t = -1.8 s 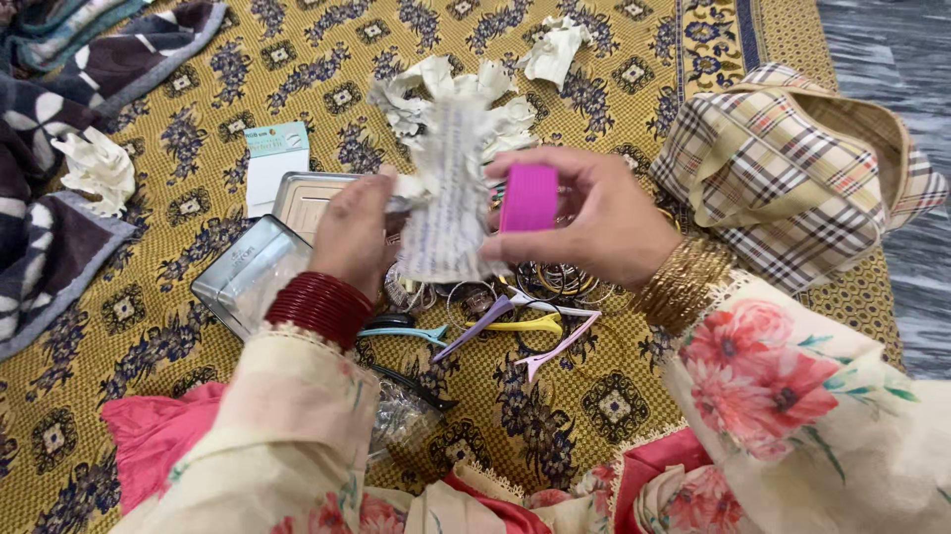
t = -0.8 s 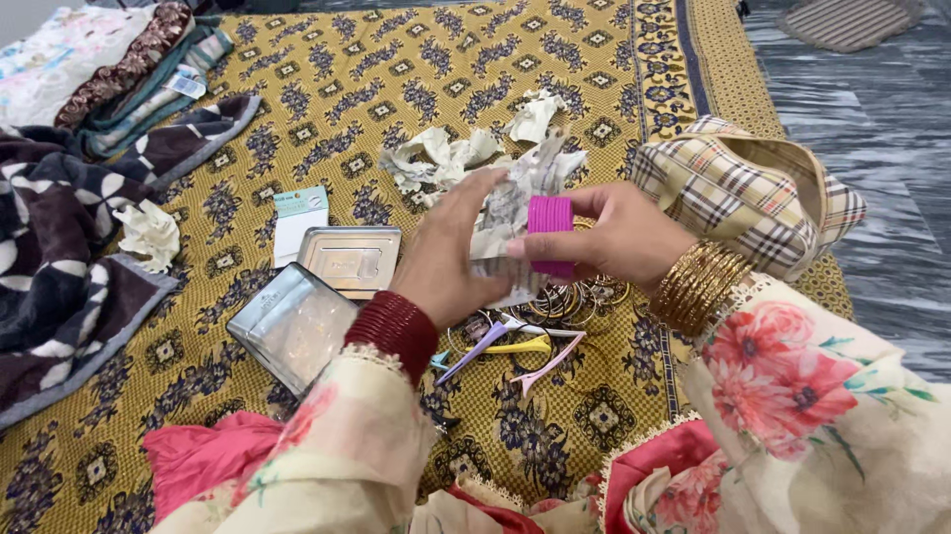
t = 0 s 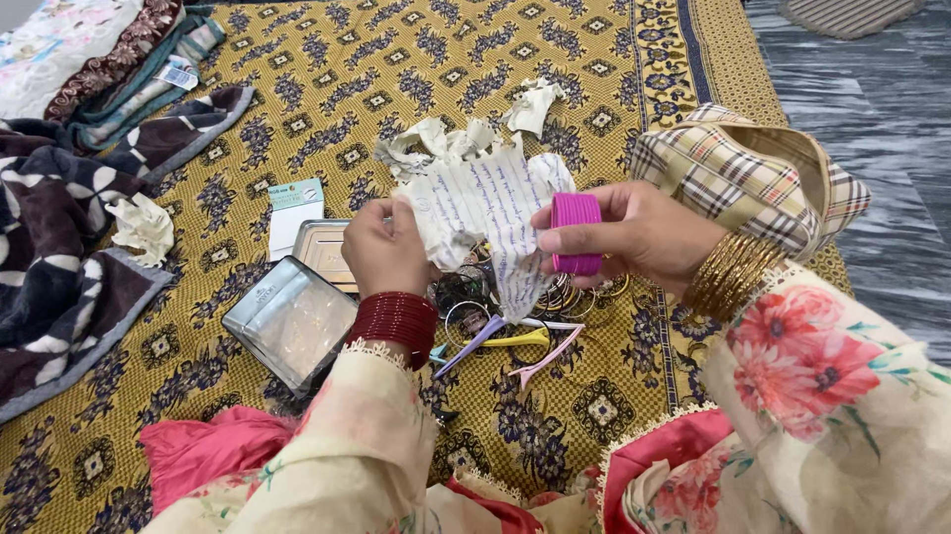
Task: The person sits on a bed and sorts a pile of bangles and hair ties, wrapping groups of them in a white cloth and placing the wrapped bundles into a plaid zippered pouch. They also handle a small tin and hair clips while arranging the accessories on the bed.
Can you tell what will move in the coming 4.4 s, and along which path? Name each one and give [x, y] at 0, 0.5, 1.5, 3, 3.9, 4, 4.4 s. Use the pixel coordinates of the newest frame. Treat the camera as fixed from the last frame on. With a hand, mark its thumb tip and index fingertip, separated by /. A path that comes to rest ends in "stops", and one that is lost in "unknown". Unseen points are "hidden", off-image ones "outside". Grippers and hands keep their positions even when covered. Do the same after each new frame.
stack of pink bangles: [576, 233] [578, 200] [590, 181] [580, 138] [553, 190] [547, 203] [531, 219]
white wrapping sheet with blue writing: [483, 220] [481, 193] [495, 200] [484, 147] [507, 156] [496, 160] [486, 173]
left hand: [401, 198]/[406, 215] [448, 217]/[442, 228] [478, 242]/[468, 199] [456, 183]/[496, 151] [507, 215]/[531, 193] [520, 229]/[541, 209] [520, 230]/[534, 211]
right hand: [551, 242]/[537, 232] [554, 218]/[543, 202] [565, 188]/[553, 184] [565, 139]/[565, 97] [527, 252]/[511, 162] [528, 267]/[503, 178] [540, 253]/[524, 156]

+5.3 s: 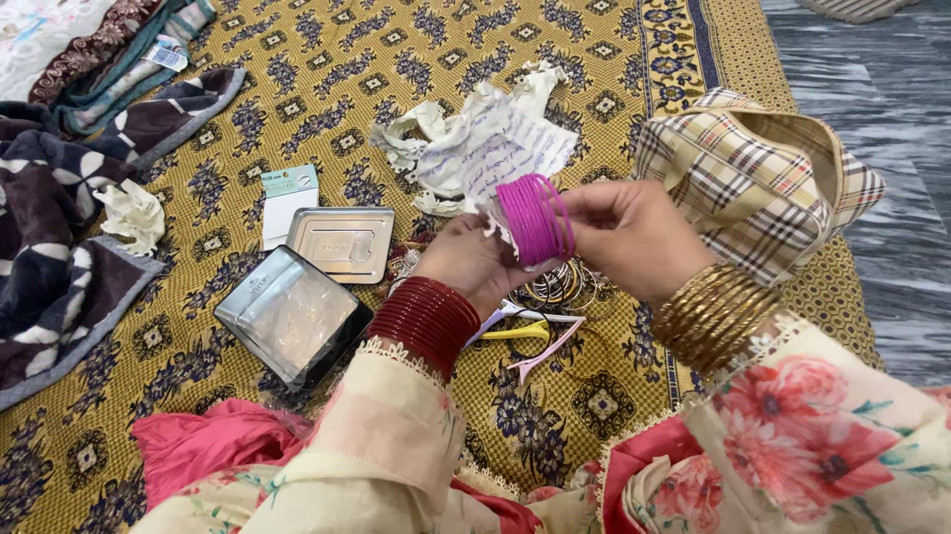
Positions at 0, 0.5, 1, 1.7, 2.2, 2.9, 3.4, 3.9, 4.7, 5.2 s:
stack of pink bangles: [533, 218] [530, 231] [554, 208] [530, 207] [521, 205] [563, 201] [584, 192] [544, 210] [528, 192] [540, 205]
white wrapping sheet with blue writing: [502, 148] [537, 157] [558, 140] [565, 159] [535, 170] [560, 176] [577, 233] [548, 248] [544, 234] [556, 250]
left hand: [518, 214]/[537, 196] [528, 241]/[559, 234] [508, 222]/[504, 216] [517, 216]/[516, 208] [512, 224]/[516, 215] [507, 216]/[516, 194] [546, 219]/[549, 203] [534, 209]/[522, 189] [524, 197]/[531, 172] [531, 200]/[510, 202]
right hand: [549, 226]/[540, 220] [545, 228]/[533, 212] [559, 222]/[549, 191] [564, 220]/[568, 175] [584, 216]/[566, 205] [571, 211]/[552, 201] [579, 208]/[562, 195] [558, 234]/[559, 178] [564, 183]/[550, 179] [576, 195]/[556, 179]

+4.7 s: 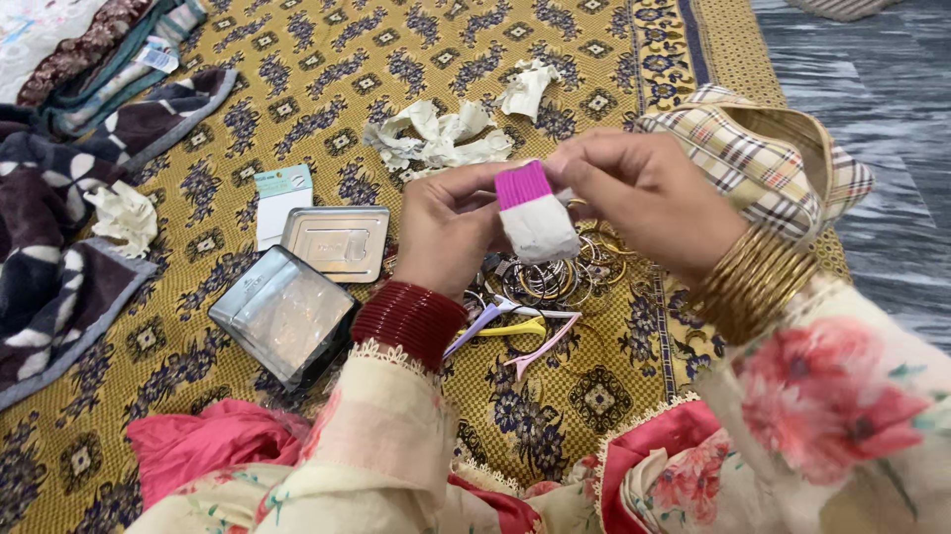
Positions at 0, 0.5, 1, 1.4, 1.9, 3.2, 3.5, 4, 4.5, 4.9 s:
stack of pink bangles: [523, 187] [536, 200] [553, 190] [533, 216] [535, 209] [569, 254] [565, 259] [558, 219] [565, 243] [575, 270]
white wrapping sheet with blue writing: [539, 228] [551, 244] [568, 232] [552, 252] [549, 249] [559, 226] [555, 225] [549, 180] [562, 207] [571, 235]
left hand: [520, 192]/[526, 167] [526, 195]/[506, 197] [494, 215]/[510, 220] [519, 232]/[531, 223] [527, 225]/[523, 210] [538, 252]/[538, 246] [528, 247]/[533, 242] [519, 217]/[525, 209] [534, 221]/[532, 214] [546, 257]/[547, 243]
right hand: [559, 178]/[545, 174] [571, 189]/[552, 174] [574, 183]/[558, 160] [557, 208]/[550, 187] [562, 223]/[541, 206] [582, 246]/[558, 227] [575, 243]/[561, 228] [566, 207]/[551, 182] [572, 230]/[560, 213] [581, 263]/[568, 254]

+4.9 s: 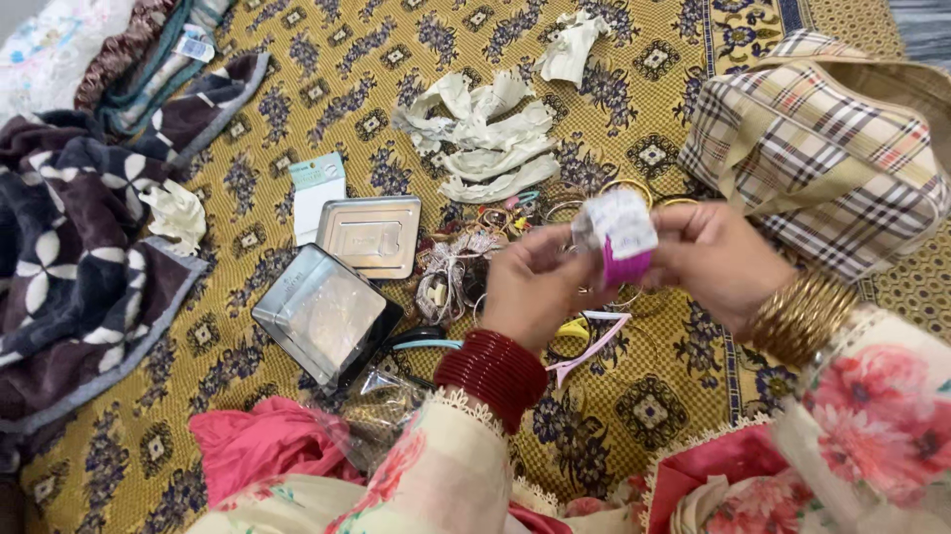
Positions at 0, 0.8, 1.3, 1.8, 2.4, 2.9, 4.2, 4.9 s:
stack of pink bangles: [626, 264] [618, 269] [804, 132] [825, 150] [843, 167] [832, 166] hidden hidden
white wrapping sheet with blue writing: [621, 224] [614, 232] [788, 106] [939, 115] [849, 139] [836, 131] hidden hidden
plaid zippered pouch: [817, 151] [817, 151] [817, 151] [859, 172] [820, 200] [824, 200] [841, 142] [841, 142]
left hand: [591, 253]/[592, 234] [602, 258]/[607, 239] [664, 213]/[669, 191] [763, 229]/[856, 147] [757, 249]/[796, 193] [786, 261]/[816, 188] [456, 290]/[451, 262] [501, 323]/[507, 303]
right hand: [634, 255]/[617, 244] [657, 247]/[633, 231] [771, 178]/[760, 132] outside/[907, 102] [832, 183]/[852, 125] [799, 199]/[857, 87] [714, 304]/[709, 288] [685, 300]/[677, 284]

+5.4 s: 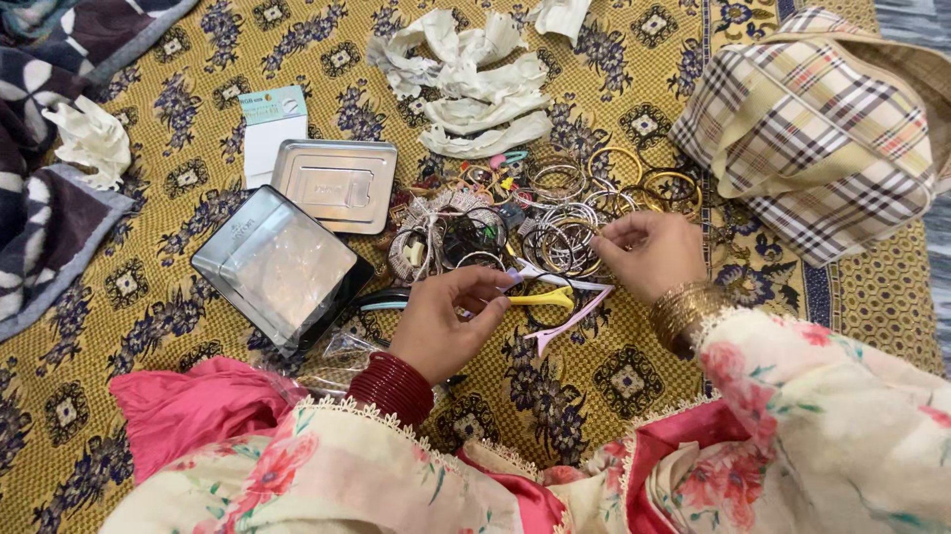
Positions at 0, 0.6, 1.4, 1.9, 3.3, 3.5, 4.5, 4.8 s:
bunch of gold bangles: hidden [546, 265] [505, 311] [504, 311] [524, 292] [548, 277] [535, 278] [551, 269]
left hand: [505, 304]/[513, 283] [525, 297]/[539, 278] [482, 305]/[504, 305] [475, 303]/[499, 303] [526, 294]/[547, 293] [555, 280]/[572, 275] [539, 252]/[559, 259] [561, 263]/[577, 267]
right hand: [596, 243]/[609, 237] [574, 276]/[578, 265] [657, 286]/[654, 272] [655, 278]/[652, 251] [645, 269]/[634, 270] [618, 277]/[609, 277] [664, 241]/[663, 238] [652, 235]/[640, 238]

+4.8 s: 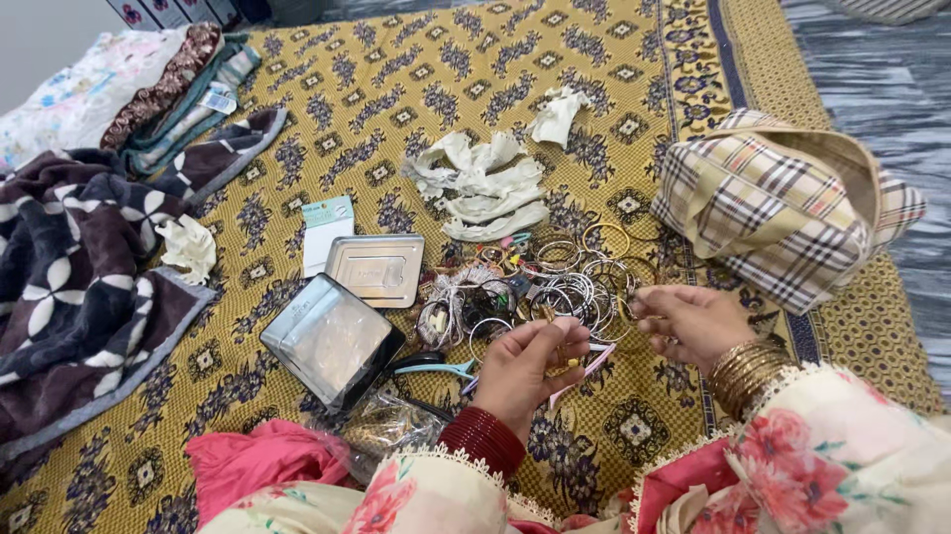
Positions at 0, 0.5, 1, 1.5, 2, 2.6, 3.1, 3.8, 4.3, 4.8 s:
bunch of gold bangles: [553, 329] [572, 315] [537, 279] [513, 285] [521, 293] [527, 311] [513, 317] [464, 307] [471, 319] [477, 324]
pink hair clip: [585, 372] [585, 372] [585, 372] [585, 372] [585, 372] [585, 372] [585, 372] [561, 383] [562, 337] [569, 349]
yellow hair clip: [551, 358] [551, 358] [551, 358] [551, 358] [551, 358] [551, 358] [551, 358] [540, 355] [573, 347] [569, 370]
left hand: [560, 324]/[576, 327] [567, 291]/[583, 293] [536, 250]/[549, 249] [510, 256]/[521, 260] [517, 263]/[528, 265] [525, 282]/[537, 284] [501, 282]/[514, 292] [449, 282]/[459, 281] [451, 288]/[464, 290] [461, 294]/[475, 295]
right hand: [648, 297]/[639, 301] [588, 308]/[582, 293] [618, 244]/[616, 226] [627, 273]/[613, 250] [631, 292]/[628, 287] [633, 277]/[640, 273] [529, 306]/[538, 295] [566, 402]/[550, 365] [616, 351]/[645, 291] [608, 336]/[601, 286]

